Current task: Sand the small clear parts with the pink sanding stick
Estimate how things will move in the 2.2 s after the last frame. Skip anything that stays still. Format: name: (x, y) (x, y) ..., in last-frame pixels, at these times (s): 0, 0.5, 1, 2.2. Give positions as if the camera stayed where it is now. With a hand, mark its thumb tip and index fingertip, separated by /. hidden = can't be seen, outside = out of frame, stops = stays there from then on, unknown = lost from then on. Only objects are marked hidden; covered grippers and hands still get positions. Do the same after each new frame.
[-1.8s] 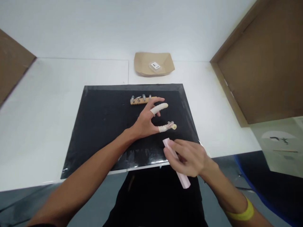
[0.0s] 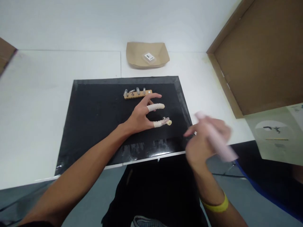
pink sanding stick: (216, 137) (178, 153) (171, 158) (199, 142)
right hand: (192, 123)/(190, 121) (188, 127)/(188, 125) (183, 126)/(182, 126) (184, 127)/(182, 125)

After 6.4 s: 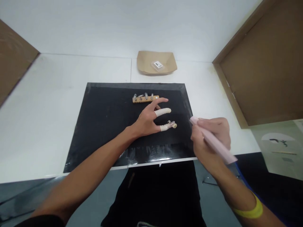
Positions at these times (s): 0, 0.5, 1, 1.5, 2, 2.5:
pink sanding stick: (213, 140) (194, 149) (177, 157) (209, 146) (224, 139) (183, 156)

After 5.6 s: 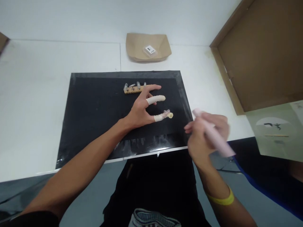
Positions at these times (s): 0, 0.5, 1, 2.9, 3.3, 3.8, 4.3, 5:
pink sanding stick: (213, 133) (201, 130) hidden (179, 140) (186, 137) (182, 140) (179, 142) (178, 149)
small clear part with round brass end: (168, 114) (167, 115) (167, 113) (167, 113) (168, 114) (167, 114) (166, 110) (145, 97)
left hand: (165, 113)/(165, 100) (165, 113)/(166, 101) (165, 113)/(165, 100) (165, 112)/(165, 100) (166, 114)/(166, 101) (166, 113)/(165, 100) (164, 109)/(165, 101) (145, 99)/(145, 98)
right hand: (187, 122)/(186, 120) (177, 121)/(179, 118) unknown

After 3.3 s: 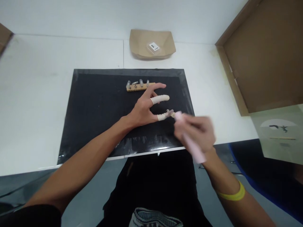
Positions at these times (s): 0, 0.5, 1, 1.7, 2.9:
pink sanding stick: (189, 137) (186, 140) (182, 142) (180, 149) (195, 116)
small clear part with round brass end: (171, 113) (171, 113) (170, 109) (149, 95) (130, 67)
left hand: (169, 113)/(170, 99) (169, 112)/(169, 99) (168, 108)/(169, 100) (149, 97)/(149, 96) (127, 67)/(128, 68)

